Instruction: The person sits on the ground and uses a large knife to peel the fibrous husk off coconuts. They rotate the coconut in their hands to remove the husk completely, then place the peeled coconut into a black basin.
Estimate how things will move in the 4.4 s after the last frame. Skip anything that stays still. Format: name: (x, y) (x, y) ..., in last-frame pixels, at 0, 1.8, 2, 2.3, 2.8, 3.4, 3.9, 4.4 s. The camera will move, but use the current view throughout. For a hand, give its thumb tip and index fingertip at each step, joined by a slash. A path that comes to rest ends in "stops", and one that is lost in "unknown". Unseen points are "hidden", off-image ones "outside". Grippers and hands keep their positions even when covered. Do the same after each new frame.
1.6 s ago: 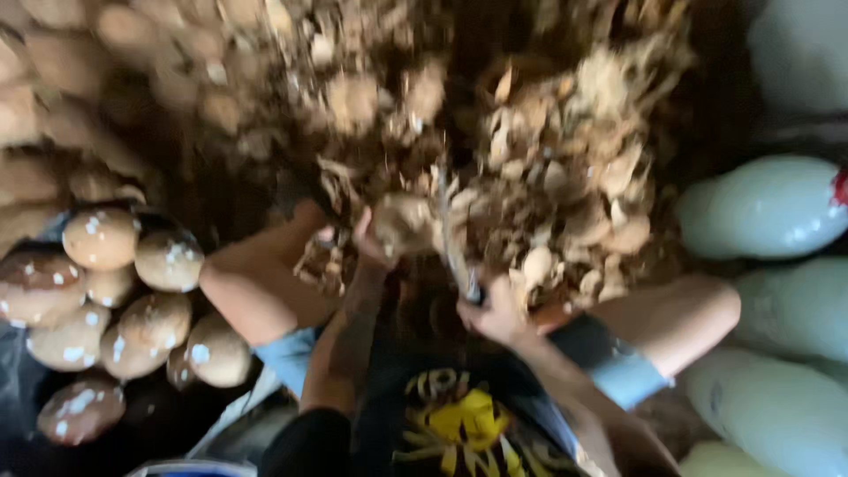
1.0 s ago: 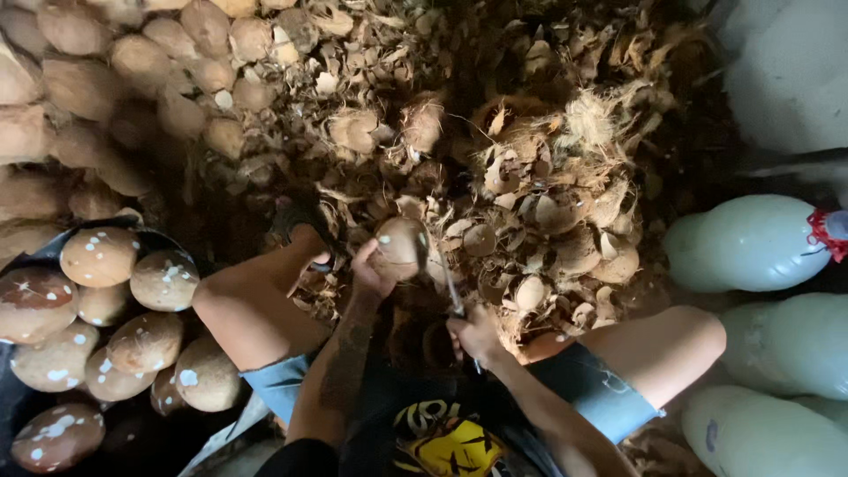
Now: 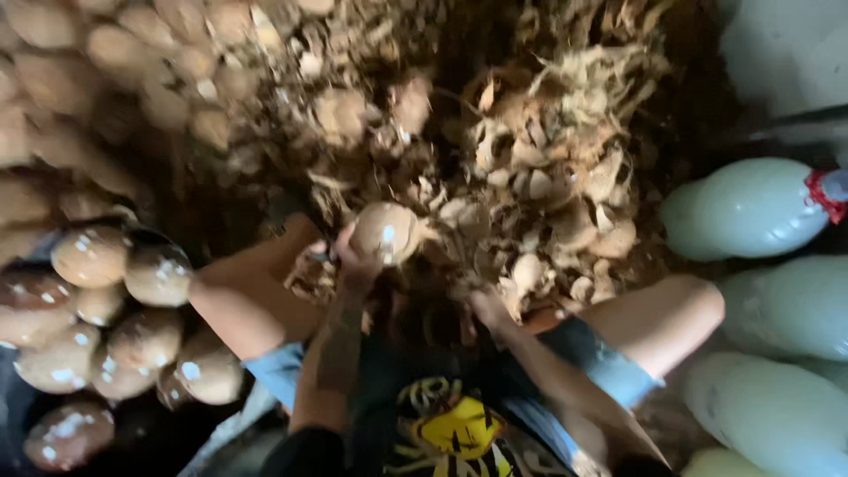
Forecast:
large curved knife: (464, 268) (418, 280) (547, 368) (432, 266) (450, 236) (470, 249) (461, 267) (437, 277)
left hand: (389, 241)/(348, 222) (378, 225)/(390, 211) (373, 219)/(383, 213) (372, 218)/(378, 211) (344, 215)/(366, 214) (366, 217)/(382, 214) (355, 217)/(373, 209) (384, 232)/(391, 216)
right hand: (456, 302)/(462, 300) (424, 362)/(438, 374) (483, 345)/(489, 349) (454, 315)/(457, 316) (419, 323)/(426, 336) (458, 294)/(463, 313) (459, 300)/(464, 317) (460, 307)/(455, 317)

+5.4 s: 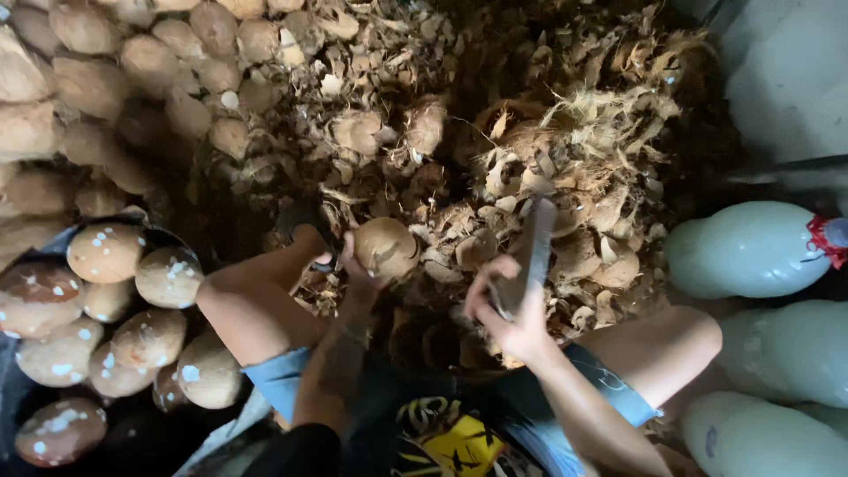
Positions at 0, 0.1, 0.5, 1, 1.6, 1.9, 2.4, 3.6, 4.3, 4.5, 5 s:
brown coconut: (384, 248) (386, 241) (395, 254) (404, 253) (403, 246) (390, 226) (406, 241) (398, 249) (403, 245) (401, 242) (189, 241)
large curved knife: (527, 262) (584, 266) (456, 299) (446, 278) (541, 357) (448, 260) (442, 275) (467, 289) (458, 286) (449, 268) (398, 212)
left hand: (352, 231)/(360, 219) (356, 229)/(368, 220) (366, 235)/(383, 229) (379, 227)/(391, 232) (387, 227)/(395, 222) (369, 217)/(376, 213) (398, 215)/(397, 227) (366, 237)/(371, 212) (376, 217)/(395, 213) (379, 218)/(390, 214) (122, 245)/(184, 195)
right hand: (473, 303)/(474, 321) (488, 314)/(491, 330) (453, 335)/(455, 341) (447, 314)/(446, 308) (471, 308)/(473, 309) (454, 322)/(461, 335) (455, 327)/(454, 323) (468, 329)/(470, 334) (457, 320)/(464, 309) (459, 325)/(463, 316) (420, 286)/(425, 293)

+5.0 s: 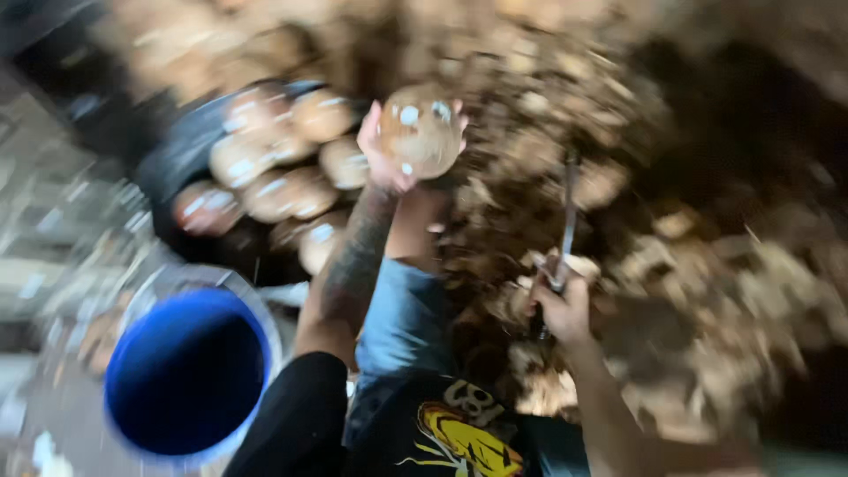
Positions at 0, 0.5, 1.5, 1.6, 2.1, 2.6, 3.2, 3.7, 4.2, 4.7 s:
brown coconut: (420, 131) (157, 293) (121, 354) (116, 355) (125, 346) (105, 353) (111, 355) (124, 353) (143, 353) (150, 300)
large curved knife: (567, 232) (280, 306) (234, 349) (230, 347) (240, 347) (258, 341) (268, 335) (281, 327) (286, 320) (323, 248)
left hand: (386, 100)/(445, 100) (143, 260)/(166, 251) (129, 312)/(146, 317) (126, 310)/(140, 318) (156, 316)/(108, 316) (147, 331)/(108, 323) (145, 327)/(113, 325) (184, 333)/(124, 322) (194, 328)/(151, 322) (155, 275)/(156, 257)
right hand: (532, 299)/(534, 308) (332, 385)/(340, 374) (296, 363)/(302, 359) (294, 364)/(301, 357) (293, 388)/(311, 385) (301, 383)/(318, 384) (307, 376)/(321, 377) (317, 370)/(324, 373) (317, 364)/(325, 364) (332, 320)/(337, 321)

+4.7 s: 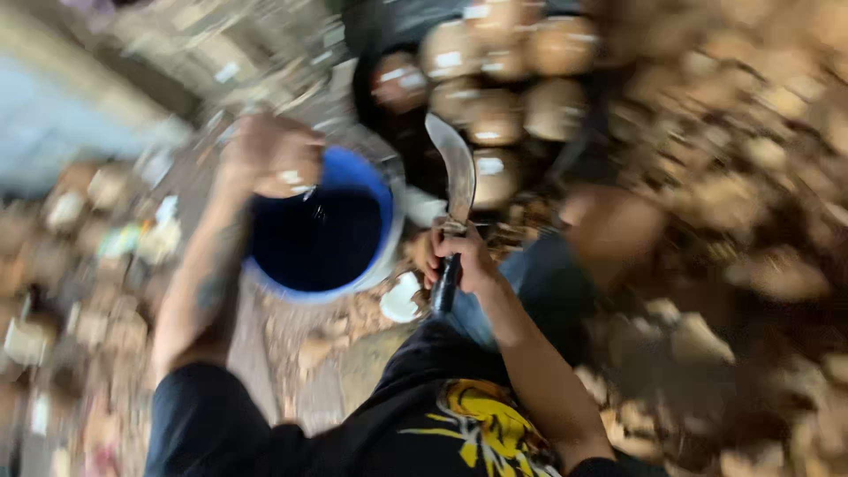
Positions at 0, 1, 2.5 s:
brown coconut: (285, 162) (662, 273) (480, 100)
large curved knife: (458, 186) (740, 385) hidden
left hand: (297, 140)/(304, 124) (703, 246)/(681, 260) outside/(397, 1)
right hand: (435, 258)/(438, 261) (681, 381)/(709, 396) (466, 118)/(514, 87)

